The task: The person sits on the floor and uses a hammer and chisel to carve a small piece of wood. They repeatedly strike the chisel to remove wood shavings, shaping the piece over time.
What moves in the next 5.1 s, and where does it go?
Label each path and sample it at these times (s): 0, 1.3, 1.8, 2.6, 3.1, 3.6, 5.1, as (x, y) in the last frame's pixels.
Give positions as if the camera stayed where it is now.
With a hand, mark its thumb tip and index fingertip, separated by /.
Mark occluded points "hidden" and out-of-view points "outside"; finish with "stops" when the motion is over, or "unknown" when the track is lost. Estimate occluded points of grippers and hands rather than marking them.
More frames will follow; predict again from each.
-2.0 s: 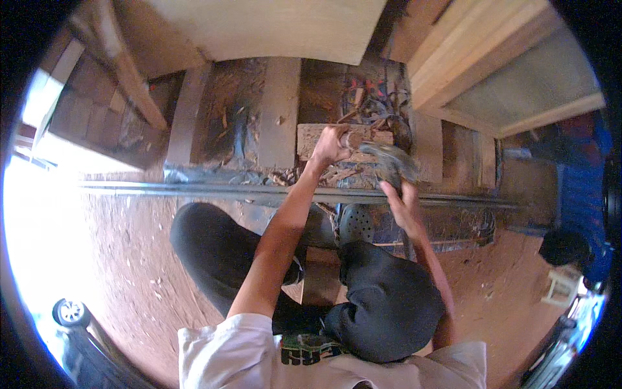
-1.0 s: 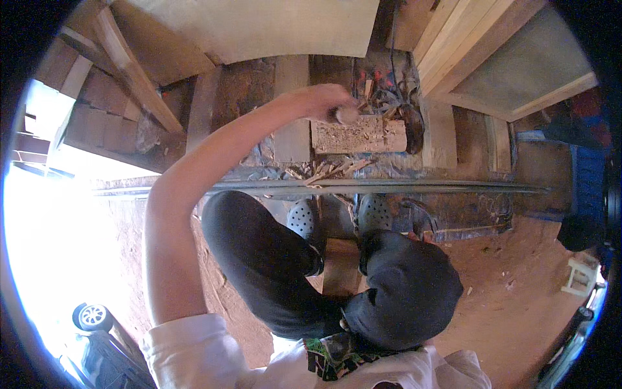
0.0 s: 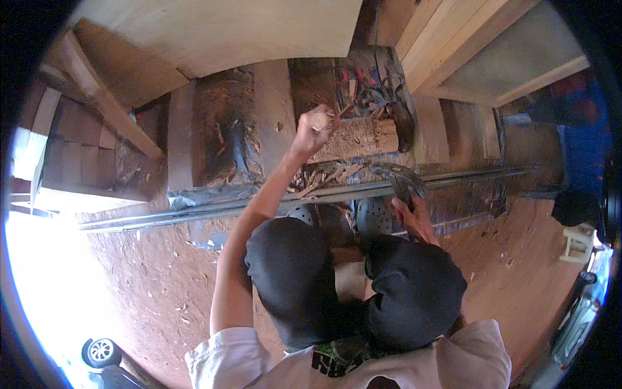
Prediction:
claw hammer: (401, 189) (414, 165) (424, 208) (440, 169) (438, 132) (418, 190) (410, 214)
wooden-handled chisel: (320, 122) (338, 112) (270, 102) (349, 124) (351, 124) (340, 118) (308, 127)
left hand: (335, 120)/(332, 119) (352, 116)/(343, 114) (280, 84)/(274, 91) (358, 132)/(359, 129) (356, 134)/(353, 132) (357, 124)/(350, 124) (328, 126)/(320, 133)
right hand: (394, 201)/(395, 201) (409, 181)/(410, 182) (418, 222)/(417, 223) (428, 187)/(427, 187) (422, 158)/(419, 157) (412, 204)/(413, 201) (412, 227)/(411, 225)

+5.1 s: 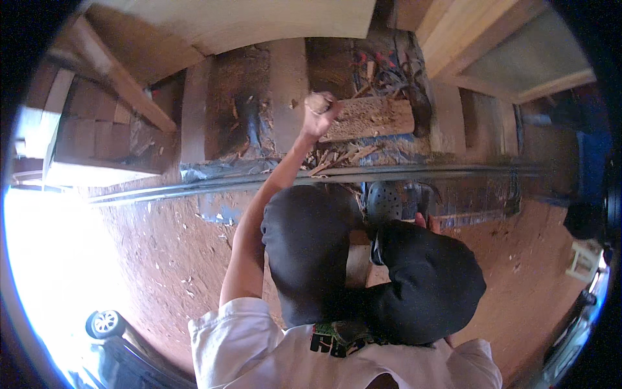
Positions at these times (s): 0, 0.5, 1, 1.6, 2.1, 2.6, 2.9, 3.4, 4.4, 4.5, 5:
claw hammer: (421, 202) (479, 129) (416, 81) (422, 154) (437, 187) (427, 187) (428, 187) (419, 176) (403, 165) (403, 165) (460, 109)
wooden-handled chisel: (321, 104) (336, 101) (350, 100) (311, 100) (300, 107) (275, 102) (301, 102) (301, 101) (302, 103) (305, 105) (324, 103)
left hand: (342, 105)/(333, 111) (355, 106)/(345, 109) (364, 110)/(356, 109) (322, 89)/(316, 93) (293, 91)/(287, 93) (283, 84)/(274, 90) (317, 90)/(310, 96) (321, 92)/(314, 98) (322, 95)/(315, 102) (326, 97)/(319, 103) (340, 109)/(332, 100)
right hand: (422, 215)/(421, 214) (460, 152)/(455, 144) (410, 116)/(410, 121) (416, 169)/(418, 175) (430, 201)/(429, 203) (423, 200)/(424, 209) (425, 199)/(426, 209) (415, 191)/(419, 200) (401, 180)/(403, 178) (401, 180)/(403, 177) (423, 140)/(421, 131)

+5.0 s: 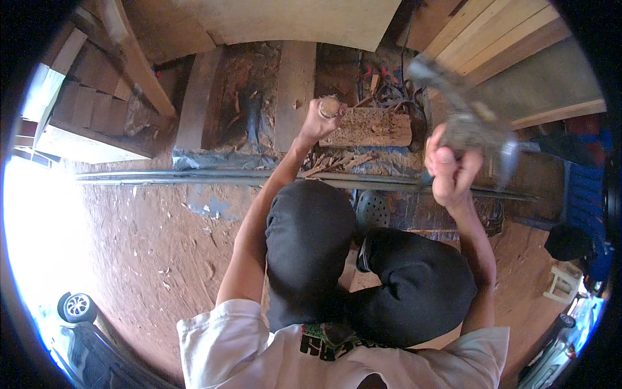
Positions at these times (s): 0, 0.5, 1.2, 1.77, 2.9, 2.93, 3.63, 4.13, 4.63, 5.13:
claw hammer: (465, 126) (399, 94) (415, 156) (408, 187) (400, 191) (400, 191) (349, 116) (365, 112) (420, 174) (404, 194)
wooden-handled chisel: (329, 108) (332, 110) (321, 90) (302, 102) (304, 111) (303, 111) (323, 112) (313, 108) (317, 87) (294, 88)
left hand: (343, 115)/(337, 106) (345, 117)/(344, 112) (340, 86)/(331, 92) (301, 71)/(300, 76) (317, 103)/(311, 107) (317, 104)/(311, 107) (338, 109)/(334, 112) (334, 110)/(316, 101) (334, 89)/(319, 81) (291, 67)/(288, 68)
right hand: (429, 150)/(427, 142) (389, 131)/(389, 128) (409, 170)/(410, 178) (403, 199)/(399, 203) (397, 205)/(397, 208) (397, 205)/(397, 208) (351, 131)/(362, 133) (366, 131)/(379, 143) (416, 188)/(414, 199) (400, 206)/(397, 216)

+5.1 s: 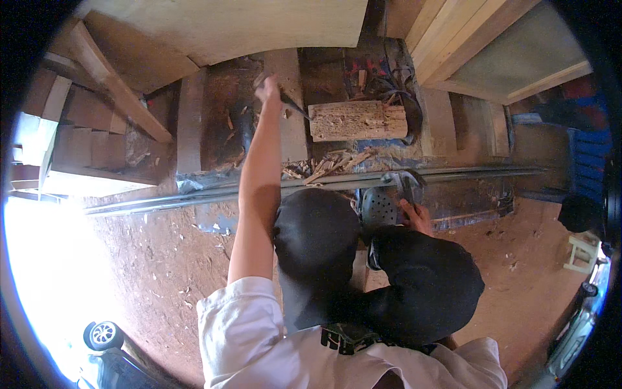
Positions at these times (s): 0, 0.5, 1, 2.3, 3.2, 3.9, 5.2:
claw hammer: (405, 188) (399, 194) (400, 194) (355, 94) (416, 185) (412, 186) (406, 187)
wooden-handled chisel: (282, 97) (272, 112) (278, 107) (310, 101) (282, 103) (280, 100) (296, 100)
left hand: (274, 78)/(273, 79) (266, 95)/(262, 104) (284, 91)/(276, 97) (322, 102)/(321, 101) (272, 81)/(273, 85) (286, 82)/(272, 92) (311, 94)/(294, 93)
right hand: (403, 201)/(402, 211) (396, 208)/(399, 218) (397, 207)/(398, 217) (344, 112)/(351, 109) (412, 198)/(413, 209) (403, 207)/(407, 202) (398, 216)/(403, 209)

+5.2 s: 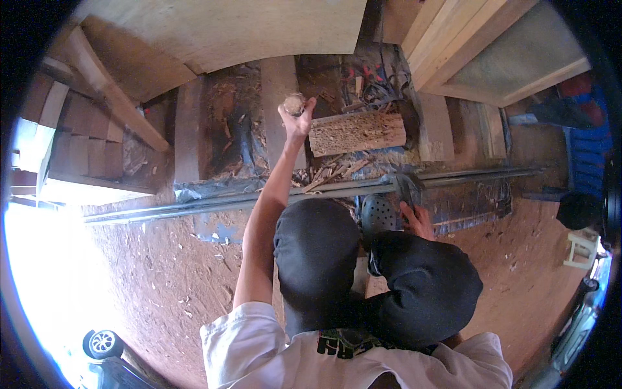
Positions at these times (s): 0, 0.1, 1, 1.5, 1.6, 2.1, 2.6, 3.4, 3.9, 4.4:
claw hammer: (405, 191) (405, 190) (351, 72) (360, 142) (366, 158) (378, 190) (385, 189) (419, 145) (381, 99) (373, 127)
wooden-handled chisel: (294, 105) (297, 105) (311, 110) (310, 110) (310, 110) (287, 102) (274, 100) (324, 103) (331, 110) (334, 111)
left hand: (309, 99)/(292, 98) (312, 100)/(294, 98) (325, 111)/(323, 110) (324, 110)/(320, 115) (323, 107)/(319, 111) (287, 82)/(285, 83) (286, 87)/(278, 94) (339, 104)/(334, 108) (344, 113)/(338, 113) (343, 116)/(334, 102)
right hand: (398, 219)/(403, 212) (397, 217)/(403, 210) (352, 107)/(358, 117) (361, 159)/(372, 166) (367, 173)/(375, 175) (381, 206)/(381, 200) (385, 202)/(385, 206) (419, 166)/(418, 163) (384, 120)/(388, 130) (375, 145)/(380, 147)

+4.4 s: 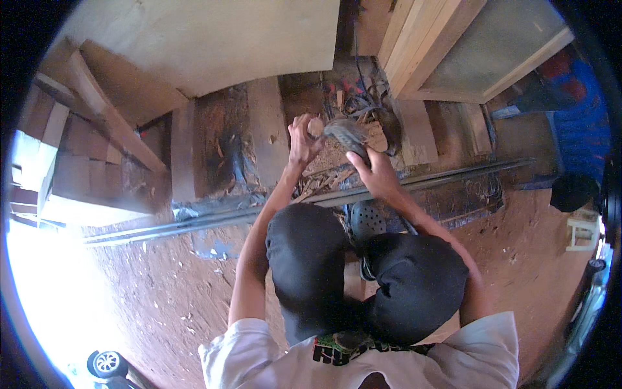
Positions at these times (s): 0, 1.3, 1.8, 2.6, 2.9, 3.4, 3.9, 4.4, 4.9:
claw hammer: (351, 139) (391, 200) (412, 192) (403, 199) (402, 199) (401, 201) (400, 201) (383, 170) (397, 96)
wooden-handled chisel: (315, 127) (351, 117) (288, 100) (264, 118) (271, 118) (277, 119) (280, 118) (292, 119) (306, 126)
left hand: (324, 131)/(315, 120) (354, 130)/(345, 109) (299, 96)/(290, 89) (275, 117)/(270, 112) (283, 118)/(277, 113) (288, 121)/(282, 116) (293, 123)/(285, 116) (310, 117)/(303, 123) (322, 128)/(314, 133)
right hand: (354, 155)/(359, 157) (388, 211)/(392, 211) (408, 208)/(409, 207) (400, 213)/(401, 217) (396, 214)/(398, 219) (397, 215)/(398, 220) (395, 215)/(399, 217) (375, 184)/(380, 182) (379, 123)/(379, 127)

